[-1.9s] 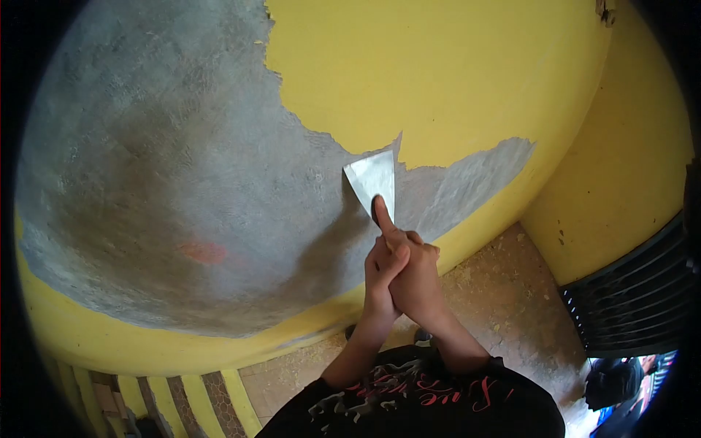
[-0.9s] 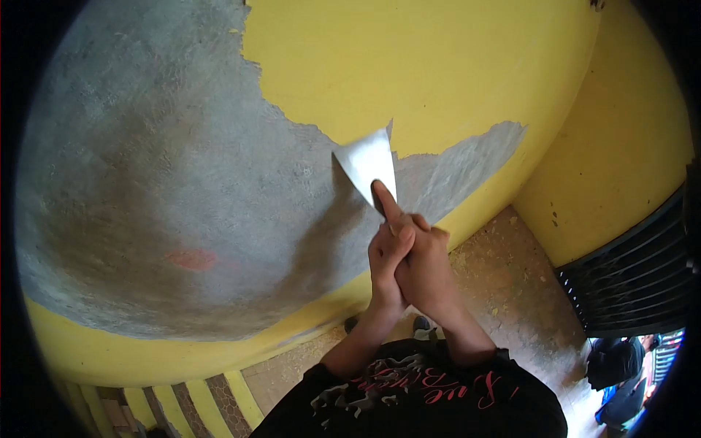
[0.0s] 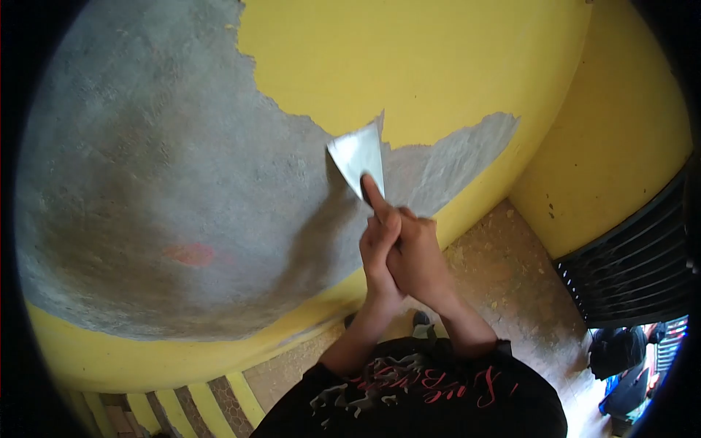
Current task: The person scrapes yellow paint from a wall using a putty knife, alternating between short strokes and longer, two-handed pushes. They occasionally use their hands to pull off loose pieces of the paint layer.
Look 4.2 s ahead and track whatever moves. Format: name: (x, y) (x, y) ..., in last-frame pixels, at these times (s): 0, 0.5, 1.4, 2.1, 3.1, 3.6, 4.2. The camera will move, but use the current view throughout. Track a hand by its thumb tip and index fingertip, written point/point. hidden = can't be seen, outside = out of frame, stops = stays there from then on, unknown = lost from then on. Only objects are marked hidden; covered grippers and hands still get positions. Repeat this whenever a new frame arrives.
metal putty knife with wooden handle: (367, 178) (359, 179) (355, 189) (349, 177) (347, 181) (348, 186) (344, 188)
left hand: (391, 221)/(406, 217) (386, 224)/(400, 220) (378, 223)/(394, 221) (375, 222)/(390, 221) (372, 223)/(390, 221) (373, 224)/(390, 223) (366, 228)/(386, 227)
right hand: (381, 229)/(369, 186) (376, 233)/(364, 190) (372, 238)/(357, 192) (369, 235)/(353, 209) (372, 236)/(355, 209) (370, 234)/(353, 190) (365, 241)/(348, 201)

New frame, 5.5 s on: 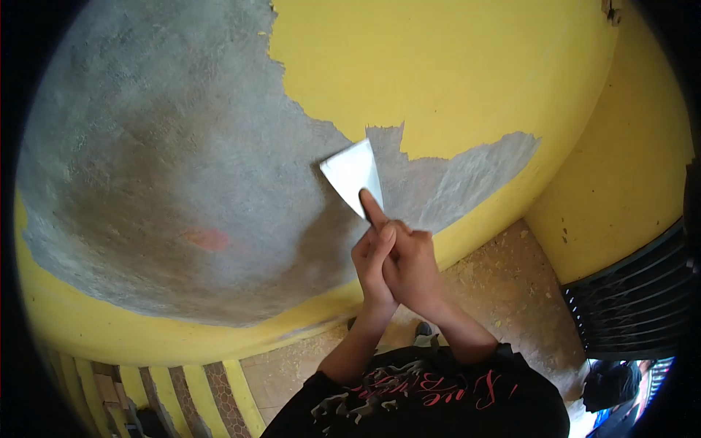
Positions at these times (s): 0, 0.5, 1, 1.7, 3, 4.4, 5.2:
metal putty knife with wooden handle: (363, 193) (358, 185) (352, 182) (357, 196) (355, 200) (352, 198) (354, 194)
left hand: (385, 228)/(400, 229) (380, 226)/(396, 230) (383, 230)/(394, 228) (380, 225)/(398, 224) (375, 229)/(392, 229) (351, 226)/(385, 229) (344, 220)/(380, 220)
right hand: (376, 238)/(366, 198) (375, 242)/(365, 224) (374, 239)/(360, 210) (374, 241)/(362, 201) (370, 243)/(359, 199) (363, 238)/(353, 194) (367, 239)/(356, 192)

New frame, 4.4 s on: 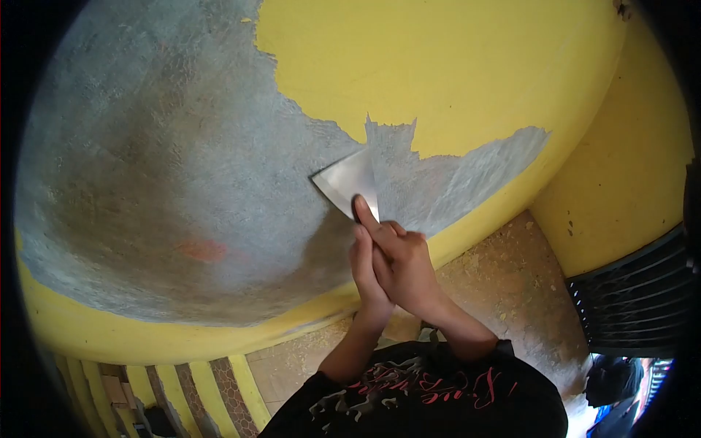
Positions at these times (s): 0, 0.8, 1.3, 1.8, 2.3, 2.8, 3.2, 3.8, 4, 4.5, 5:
metal putty knife with wooden handle: (358, 201) (360, 197) (370, 198) (406, 278) (392, 316) (384, 241) (378, 190) (380, 186) (381, 183) (380, 183) (380, 175)
left hand: (358, 232)/(394, 233) (351, 226)/(389, 224) (357, 222)/(397, 222) (408, 276)/(415, 276) (394, 321)/(402, 324) (411, 278)/(405, 270) (416, 236)/(387, 218) (411, 227)/(390, 202) (410, 229)/(396, 205) (409, 225)/(396, 199) (426, 228)/(402, 202)
right hand: (371, 244)/(360, 198) (375, 246)/(363, 196) (378, 242)/(370, 197) (408, 316)/(434, 278) (401, 309)/(401, 311) (378, 292)/(384, 236) (382, 226)/(352, 176) (383, 232)/(363, 179) (381, 230)/(358, 177) (384, 223)/(357, 175) (383, 217)/(350, 169)

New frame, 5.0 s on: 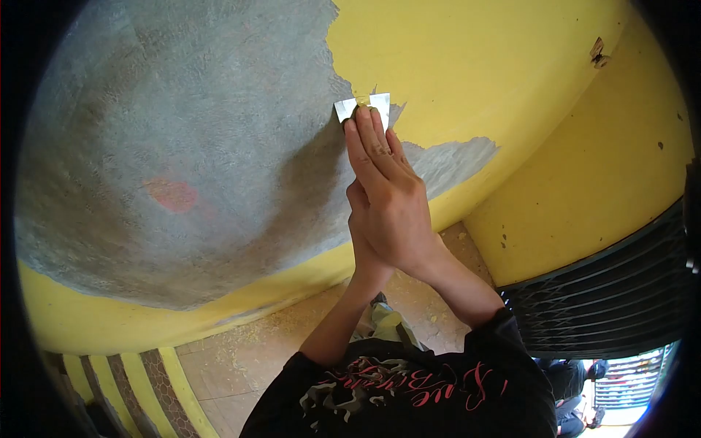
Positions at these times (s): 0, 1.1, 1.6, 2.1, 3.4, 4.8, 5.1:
metal putty knife with wooden handle: (366, 146) (352, 155) (347, 155) (342, 147) (341, 138) (356, 132) (352, 146)
left hand: (396, 202)/(374, 177) (383, 214)/(359, 182) (379, 213)/(367, 201) (358, 218)/(347, 206) (334, 206)/(333, 206) (353, 199)/(350, 194) (350, 207)/(346, 201)
right hand: (366, 181)/(351, 129) (346, 191)/(340, 139) (308, 215)/(339, 134) (298, 204)/(339, 120) (302, 190)/(334, 110) (330, 173)/(364, 97) (322, 184)/(356, 109)

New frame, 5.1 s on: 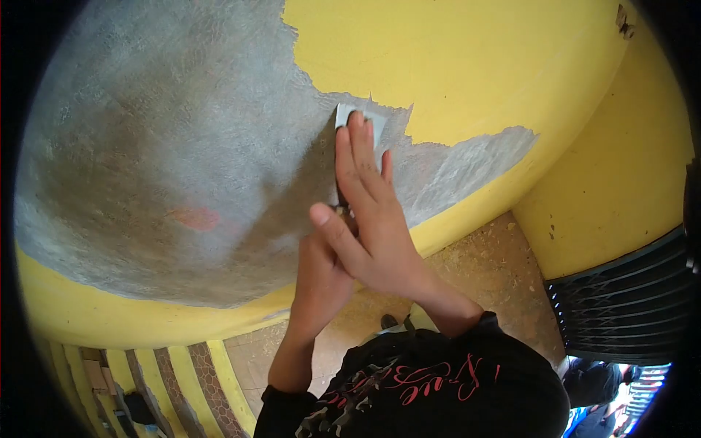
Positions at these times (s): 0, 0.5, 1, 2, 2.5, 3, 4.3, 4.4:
metal putty knife with wooden handle: (353, 161) (378, 134) (372, 153) (381, 154) (391, 169) (393, 171) (391, 148) (392, 160)
left hand: (360, 222)/(358, 214) (374, 214)/(371, 209) (367, 217)/(364, 215) (403, 224)/(392, 203) (425, 218)/(407, 201) (433, 215)/(410, 199) (424, 207)/(407, 182) (423, 210)/(407, 186)
right hand: (319, 206)/(347, 124) (337, 186)/(369, 106) (338, 203)/(366, 129) (350, 207)/(377, 124) (385, 212)/(381, 145) (405, 209)/(393, 150) (390, 200)/(388, 123) (389, 207)/(388, 133)

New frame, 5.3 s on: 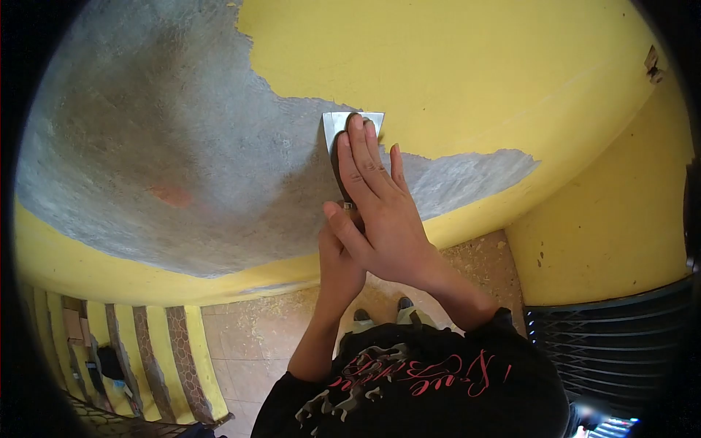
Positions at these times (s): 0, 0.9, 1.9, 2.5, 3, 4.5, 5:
metal putty knife with wooden handle: (350, 166) (353, 166) (350, 144) (340, 163) (336, 164) (300, 154) (292, 144)
left hand: (361, 215)/(372, 214) (370, 219)/(374, 226) (365, 202)/(363, 191) (353, 211)/(351, 202) (348, 225)/(343, 211) (302, 204)/(308, 199) (294, 194)/(306, 180)
right hand: (333, 209)/(345, 136) (337, 215)/(347, 138) (331, 200)/(347, 118) (321, 211)/(338, 134) (305, 220)/(332, 135) (267, 212)/(297, 132) (253, 209)/(286, 126)

